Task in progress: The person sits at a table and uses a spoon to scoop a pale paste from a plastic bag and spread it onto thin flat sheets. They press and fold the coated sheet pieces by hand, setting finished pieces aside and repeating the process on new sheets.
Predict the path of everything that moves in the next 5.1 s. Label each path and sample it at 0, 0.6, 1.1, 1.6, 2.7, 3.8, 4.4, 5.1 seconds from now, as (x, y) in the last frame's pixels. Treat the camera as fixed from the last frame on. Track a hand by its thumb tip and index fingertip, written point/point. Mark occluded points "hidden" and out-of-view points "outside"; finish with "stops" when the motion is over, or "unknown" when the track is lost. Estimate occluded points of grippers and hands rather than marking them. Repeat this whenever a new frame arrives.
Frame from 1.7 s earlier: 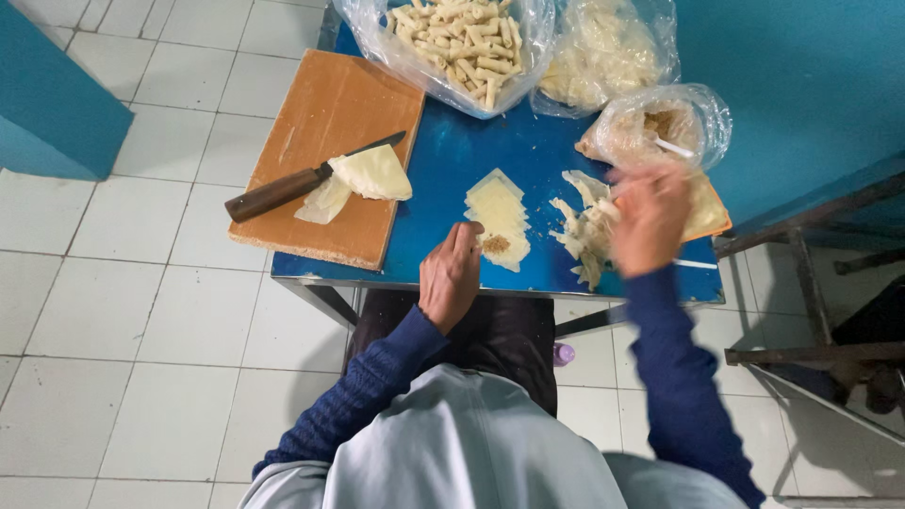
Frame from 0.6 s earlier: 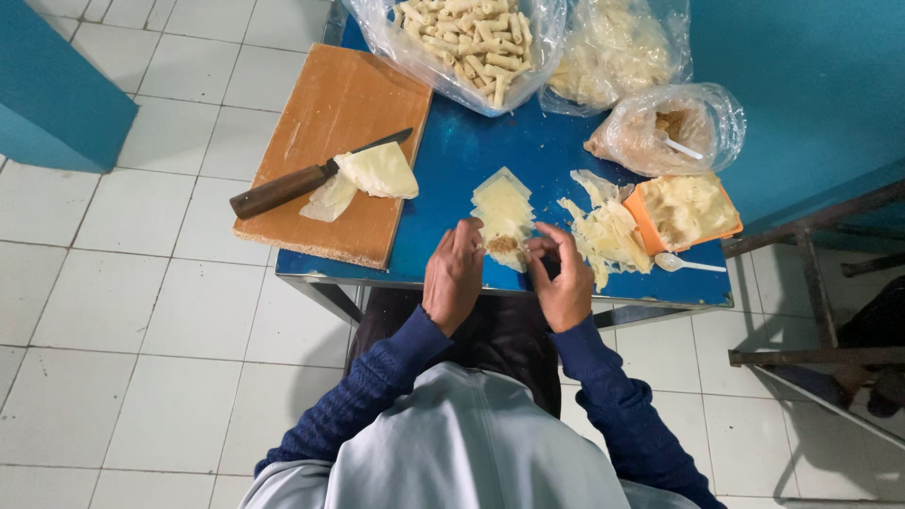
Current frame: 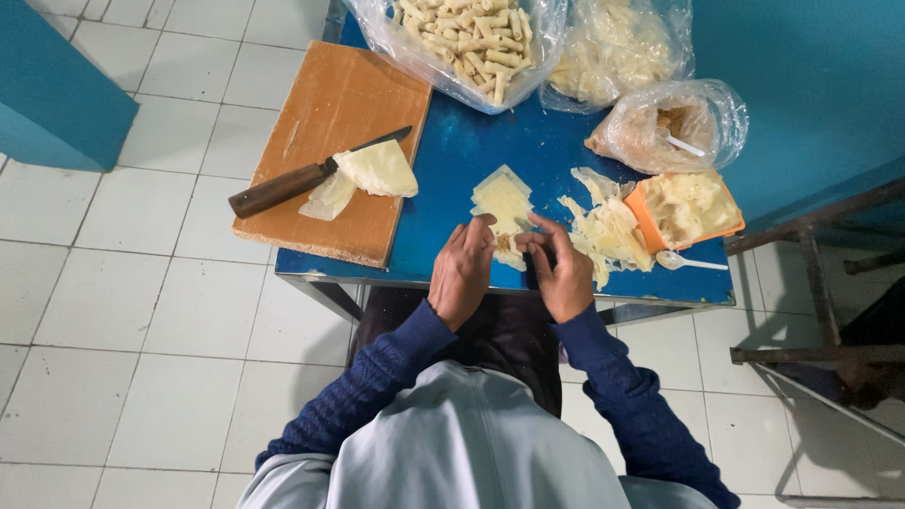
thin pale pastry wrapper: (508, 247) (507, 244) (506, 238) (497, 234) (519, 272) stops
left hand: (489, 245)/(491, 224) (500, 269)/(498, 242) (495, 229)/(494, 231) (479, 223)/(488, 219) (516, 297)/(516, 276) (509, 277)/(513, 274) (511, 286)/(512, 269) (510, 285)/(506, 277)
right hand: (533, 244)/(532, 217) (526, 241)/(527, 236) (518, 233)/(516, 225) (507, 246)/(511, 232) (527, 286)/(535, 275) (526, 280)/(530, 273) (528, 279)/(527, 270) (540, 279)/(545, 247)

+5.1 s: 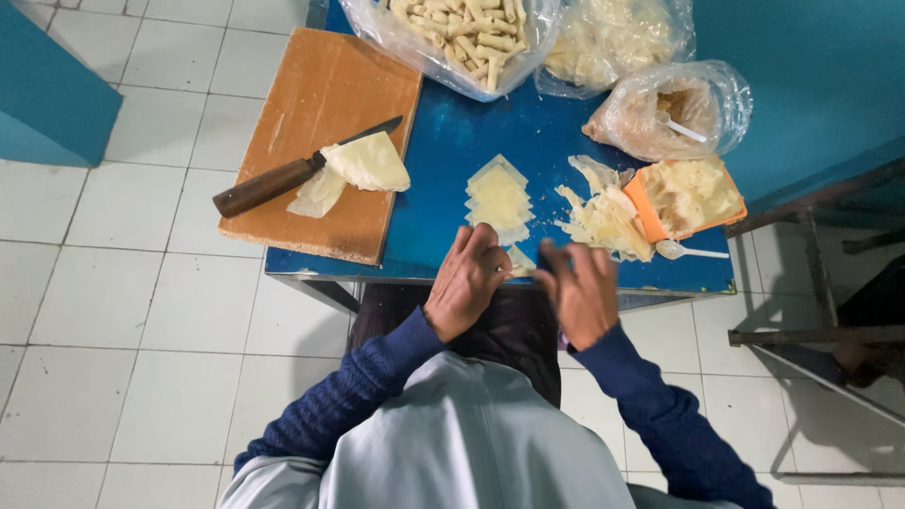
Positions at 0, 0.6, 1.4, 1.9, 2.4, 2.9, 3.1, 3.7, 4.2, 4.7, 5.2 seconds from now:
white plastic spoon: (684, 130) (684, 130) (684, 130) (684, 130) (684, 130) (676, 128) (678, 129) (677, 124) (692, 131) (539, 219) (534, 234)
thin pale pastry wrapper: (518, 264) (514, 260) (513, 253) (507, 262) (493, 220) hidden hidden hidden hidden hidden hidden
left hand: (508, 276)/(504, 269) (509, 270)/(511, 256) (503, 257)/(510, 246) (494, 274)/(485, 226) (507, 225)/(497, 218) (479, 151)/(464, 131) (478, 223)/(461, 207) (477, 228)/(466, 220) (480, 225)/(471, 218) (473, 223)/(471, 209) (475, 230)/(471, 199)
right hand: (538, 269)/(543, 237) (525, 264)/(527, 238) (535, 263)/(527, 239) (523, 267)/(541, 215) (601, 221)/(606, 193) (694, 124)/(686, 122) (696, 117)/(689, 121) (693, 112)/(692, 104) (733, 146)/(734, 134) (566, 220)/(562, 212) (568, 247)/(555, 238)

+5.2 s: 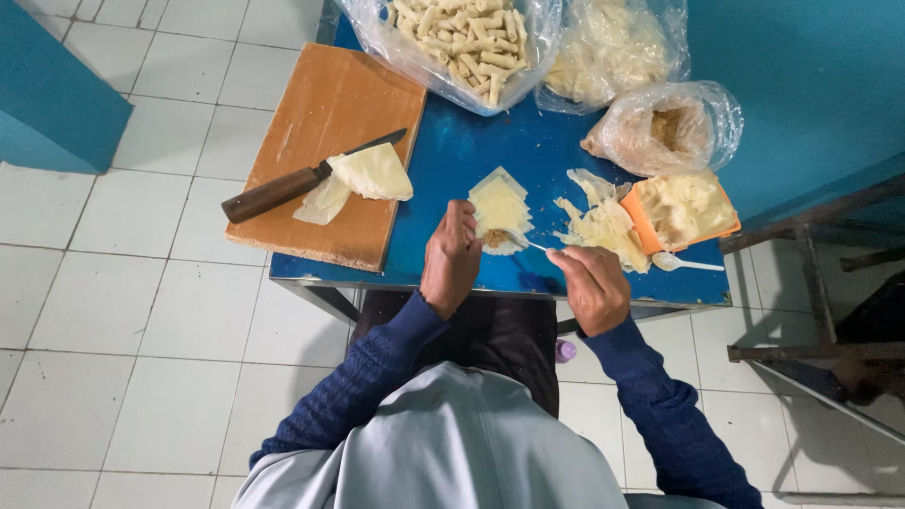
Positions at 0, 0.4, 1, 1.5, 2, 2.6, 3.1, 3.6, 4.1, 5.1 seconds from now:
white plastic spoon: (533, 245) (707, 134) (674, 142) stops
thin pale pastry wrapper: (499, 233) (499, 233) (504, 231) (501, 238) (502, 227) (497, 233) (498, 227) (491, 222) (496, 214) (535, 205)
left hand: (476, 241)/(472, 210) (480, 235)/(480, 211) (495, 251)/(491, 216) (497, 260)/(497, 224) (495, 225)/(495, 226) (494, 232)/(493, 227) (499, 221)/(499, 217) (489, 232)/(494, 215) (496, 223)/(499, 209) (485, 223)/(473, 209)
right hand: (567, 258)/(554, 250) (742, 160)/(736, 144) (530, 239)/(538, 237) (519, 247)/(517, 237) (514, 221)/(519, 219) (508, 235)/(511, 227) (506, 228)/(512, 220) (505, 226)/(511, 219) (515, 221)/(515, 211) (548, 203)/(540, 194)

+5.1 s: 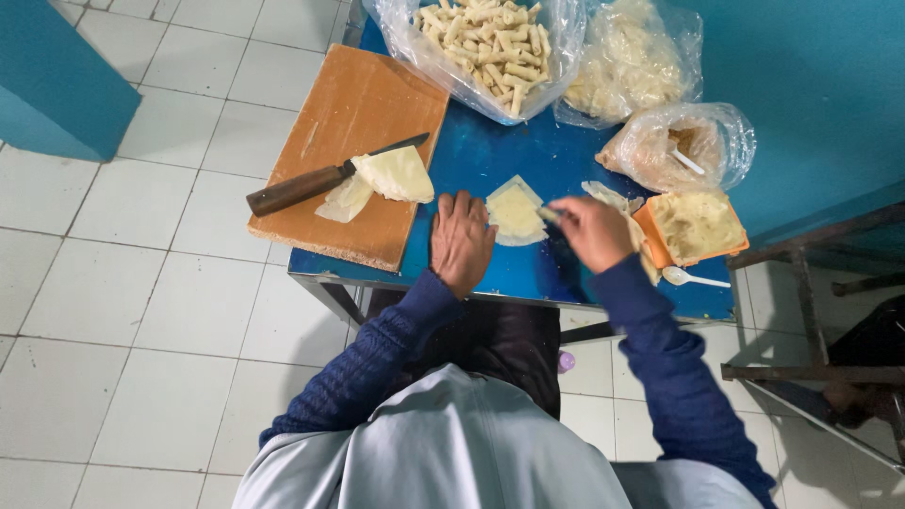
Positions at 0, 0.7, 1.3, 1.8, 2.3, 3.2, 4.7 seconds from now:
white plastic spoon: (687, 161) (682, 161) (685, 149) (697, 153) (695, 152) (634, 197) (697, 157)
left hand: (494, 230)/(483, 216) (492, 232)/(486, 224) (489, 230)/(489, 221) (488, 229)/(489, 220) (487, 230)/(488, 217) (488, 230)/(489, 212) (488, 234)/(495, 201)
right hand: (557, 214)/(550, 205) (695, 159)/(693, 159) (709, 147)/(712, 147) (718, 148)/(717, 153) (727, 157)/(730, 155) (667, 212)/(670, 210) (649, 194)/(640, 175)

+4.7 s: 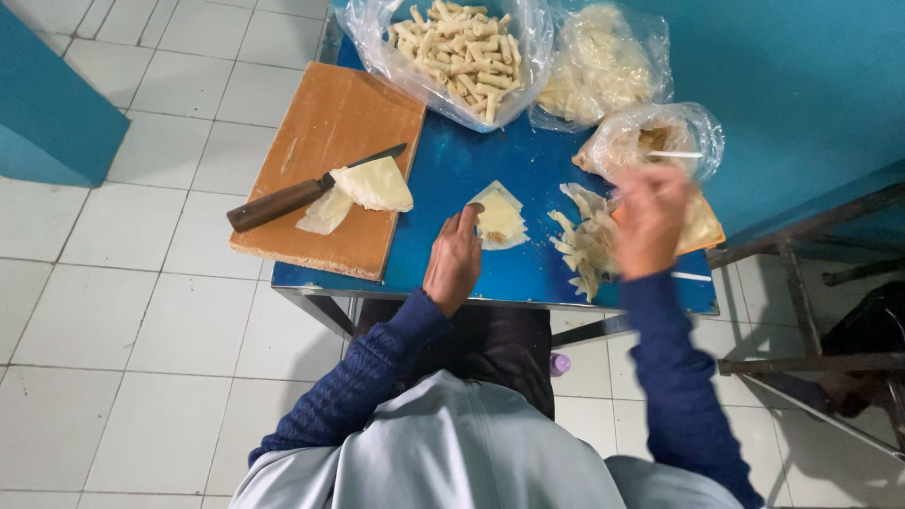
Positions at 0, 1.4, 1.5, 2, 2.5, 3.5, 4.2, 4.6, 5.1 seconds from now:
left hand: (473, 240)/(478, 206) (479, 236)/(481, 201) (485, 236)/(486, 200) (492, 249)/(490, 211) (489, 222)/(493, 220) (488, 224)/(493, 224) (496, 221)/(491, 221) (490, 217)/(490, 217) (485, 235)/(491, 214)
right hand: (628, 193)/(618, 175) (507, 232)/(478, 216) (509, 229)/(480, 210) (512, 240)/(511, 235) (504, 220)/(507, 214) (502, 233)/(504, 227) (503, 223)/(503, 220) (499, 226)/(503, 221) (502, 218)/(503, 214)

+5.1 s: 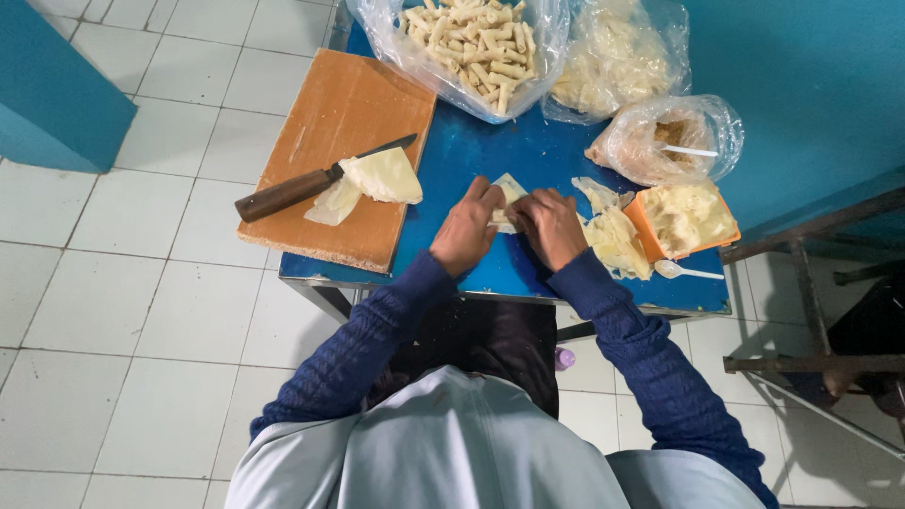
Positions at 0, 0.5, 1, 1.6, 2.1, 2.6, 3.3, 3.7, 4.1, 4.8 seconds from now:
thin pale pastry wrapper: (503, 221) (506, 215) (500, 210) (517, 173) hidden hidden hidden hidden hidden hidden
left hand: (493, 229)/(500, 207) (490, 220)/(496, 216) (490, 225)/(485, 198) (490, 225)/(489, 213) (491, 223)/(479, 206) (477, 216)/(477, 211) (483, 214)/(492, 200) (479, 218)/(494, 196) (480, 215)/(491, 185) (481, 215)/(480, 180)
right hand: (511, 212)/(512, 207) (515, 218)/(512, 210) (523, 220)/(508, 193) (508, 168)/(509, 119) (676, 58)/(661, 62) (696, 144)/(698, 138) (699, 142)/(695, 141) (697, 142)/(690, 139) (684, 146)/(683, 141) (688, 147)/(691, 143)

